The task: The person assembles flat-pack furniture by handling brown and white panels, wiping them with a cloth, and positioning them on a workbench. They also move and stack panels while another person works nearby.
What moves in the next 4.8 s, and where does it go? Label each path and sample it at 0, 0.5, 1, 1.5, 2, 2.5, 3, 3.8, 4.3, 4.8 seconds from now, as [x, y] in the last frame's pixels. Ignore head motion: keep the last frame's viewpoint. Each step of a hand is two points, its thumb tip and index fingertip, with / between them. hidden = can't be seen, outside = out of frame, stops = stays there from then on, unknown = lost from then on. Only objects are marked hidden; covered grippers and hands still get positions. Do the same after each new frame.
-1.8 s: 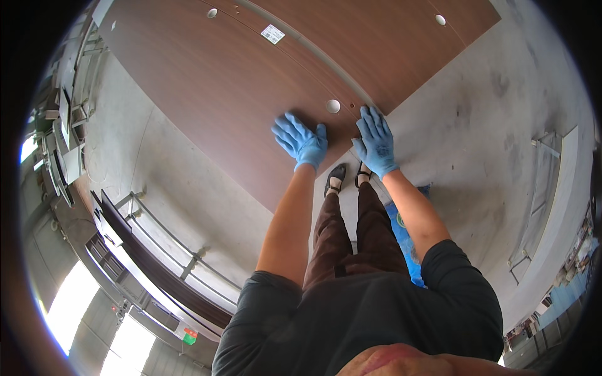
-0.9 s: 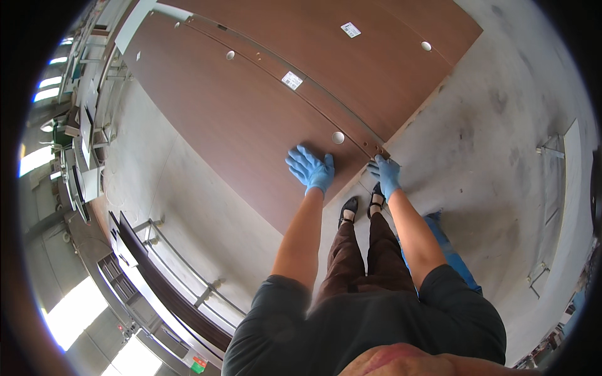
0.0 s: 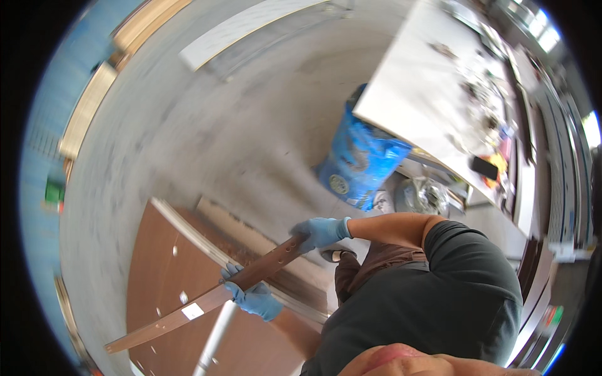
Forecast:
long brown drilled strip with label: [195, 310] [384, 103] [524, 155] [518, 195] [514, 190] [515, 178] [520, 182] [525, 150] stops
plain brown strip: hidden hidden hidden [535, 123] [535, 123] [535, 123] [535, 123] [531, 121] [524, 117] [522, 115]
left hand: [227, 286]/[223, 271] [464, 171]/[450, 154] [527, 205]/[525, 199] [517, 235]/[513, 233] [516, 230]/[507, 228] [513, 229]/[506, 217] [524, 217]/[518, 204] [533, 145]/[529, 133] [531, 141]/[526, 135] [535, 144]/[529, 131]
right hand: [303, 252]/[295, 233] [449, 230]/[462, 203] [496, 248]/[511, 241] [502, 270]/[510, 267] [501, 259]/[506, 258] [507, 244]/[501, 241] [512, 261]/[507, 256] [532, 236]/[528, 236] [541, 204]/[538, 203] [540, 167]/[536, 164]

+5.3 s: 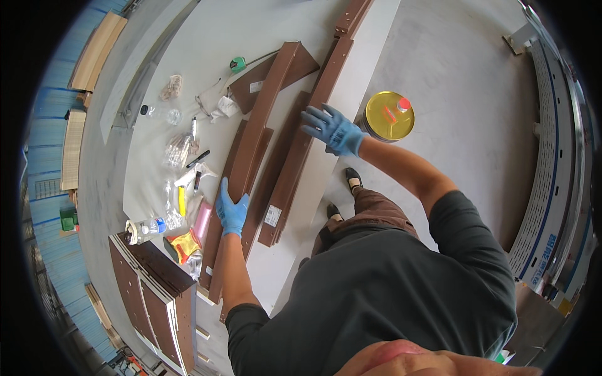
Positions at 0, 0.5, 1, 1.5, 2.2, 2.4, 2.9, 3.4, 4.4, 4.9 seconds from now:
plain brown strip: [258, 120] [263, 126] [262, 136] stops
brown strip with end label: [300, 155] [311, 159] [339, 167] [336, 176] [337, 162] stops
brown strip with middle label: hidden hidden [316, 119] [310, 127] [306, 136] [305, 138] [301, 144] [301, 146] [318, 97] [328, 71]
brown strip with end holes and label: hidden hidden hidden hidden [336, 6] [336, 6] [336, 6] [336, 6] outside outside
left hand: [245, 195]/[224, 178] [247, 187]/[228, 178] [305, 170]/[285, 149] [310, 188]/[288, 170] [327, 189]/[304, 174] [327, 192]/[307, 176] [323, 187]/[305, 172] [296, 191]/[273, 180] [357, 24]/[341, 16] [347, 15]/[329, 8]
right hand: [329, 146]/[306, 127] [315, 130]/[305, 126] [339, 154]/[330, 146] [345, 150]/[335, 137] [345, 130]/[330, 123] [348, 132]/[331, 124] [325, 127]/[304, 117] [313, 126]/[312, 124] [380, 54]/[375, 47] [377, 16]/[374, 15]

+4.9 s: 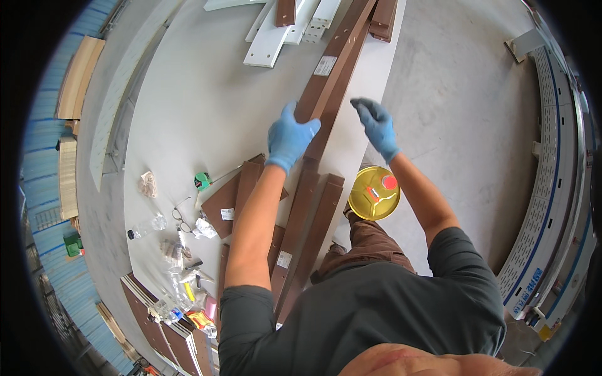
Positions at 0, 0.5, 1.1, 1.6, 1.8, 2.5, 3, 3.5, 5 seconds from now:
brown strip with end holes and label: [334, 55] [317, 161] [284, 265] [287, 265] [273, 286] [298, 282] [292, 274] [310, 239] [310, 239]
brown strip with end holes: hidden hidden hidden hidden hidden [298, 250] [294, 250] hidden [293, 227]
plain brown slat: hidden [339, 81] [339, 81] [339, 81] [339, 81] [339, 81] [339, 81] [342, 74] [318, 85]
left hand: [315, 123]/[291, 105] [286, 240]/[265, 216] [280, 319]/[261, 309] [276, 320]/[257, 312] [273, 324]/[255, 316] [294, 325]/[271, 325] [286, 315]/[259, 312] [330, 145]/[300, 119] [304, 160]/[268, 124]
right hand: [358, 108]/[355, 100] [330, 133]/[314, 133] [284, 268]/[282, 267] [297, 261]/[284, 251] [304, 234]/[283, 228] [323, 238]/[300, 238] [321, 239]/[291, 231] [343, 205]/[346, 181] [330, 73]/[318, 75]

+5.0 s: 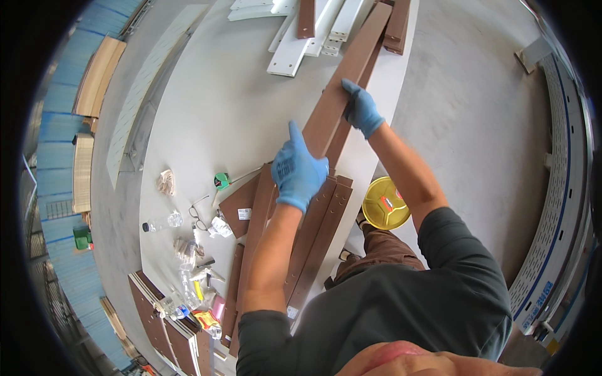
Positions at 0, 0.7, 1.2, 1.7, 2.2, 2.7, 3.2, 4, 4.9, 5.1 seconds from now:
brown slat with white label: hidden hidden hidden hidden hidden outside outside outside outside [177, 369]
plain brown slat: [336, 94] [277, 212] [248, 367] outside outside outside outside outside [194, 365] [183, 351]
left hand: [322, 160]/[290, 126] [303, 302]/[266, 295] [327, 362]/[304, 369] [333, 363]/outside outside outside outside outside outside outside/[188, 371]
right hand: [347, 83]/[336, 84] [290, 309]/[275, 281] outside outside outside outside outside outside [173, 364]/[177, 360] [163, 347]/[168, 343]

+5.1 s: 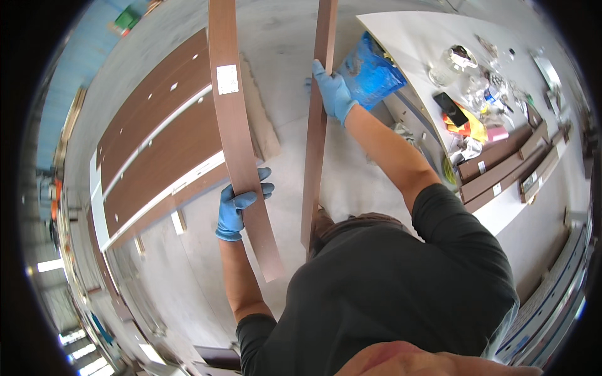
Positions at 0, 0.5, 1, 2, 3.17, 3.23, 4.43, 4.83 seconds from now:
brown slat with white label: [236, 136] [276, 49] [324, 16] [381, 12] [386, 26] [386, 25] [363, 28] [361, 18]
plain brown slat: [317, 122] [367, 82] [388, 86] [402, 86] [402, 96] stops
stained wiping cloth: [487, 46] [487, 46] [487, 46] [487, 46] [480, 47] [480, 47] [405, 11] [413, 11]
left hand: [253, 197]/[259, 170] [263, 92]/[275, 89] [302, 32]/[312, 39] [359, 10]/[365, 22] [365, 12]/[368, 26] [367, 12]/[369, 26] [336, 26]/[341, 37] [334, 18]/[338, 28]
right hand: [316, 61]/[315, 76] [397, 31]/[387, 40] [423, 33]/[411, 39] [453, 34]/[458, 42] [477, 49]/[481, 47] [477, 47]/[481, 47] [407, 16]/[409, 14] [417, 9]/[418, 15]

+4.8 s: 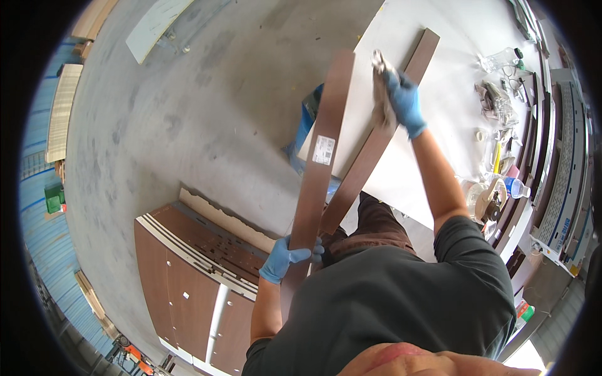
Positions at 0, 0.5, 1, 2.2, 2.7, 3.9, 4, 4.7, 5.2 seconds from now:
brown slat with white label: [317, 174] [255, 132] [214, 199] [314, 189] [317, 183] [312, 198] [312, 199] [314, 205] [279, 152]
stained wiping cloth: [382, 89] [283, 126] [192, 204] [353, 48] [326, 91] [355, 47] [358, 46] [357, 61] [327, 89]
left hand: [310, 252]/[314, 237] [301, 207]/[297, 184] [195, 232]/[158, 182] [309, 242]/[286, 229] [312, 245]/[287, 229] [284, 254]/[305, 249] [284, 255]/[305, 249] [292, 265]/[310, 253] [287, 223]/[291, 202]
right hand: [384, 72]/[382, 74] [246, 146]/[237, 89] [227, 203]/[213, 172] [354, 52]/[359, 49] [336, 96]/[337, 86] [352, 61]/[357, 48] [357, 59]/[361, 48] [363, 64]/[371, 59] [308, 93]/[297, 90]

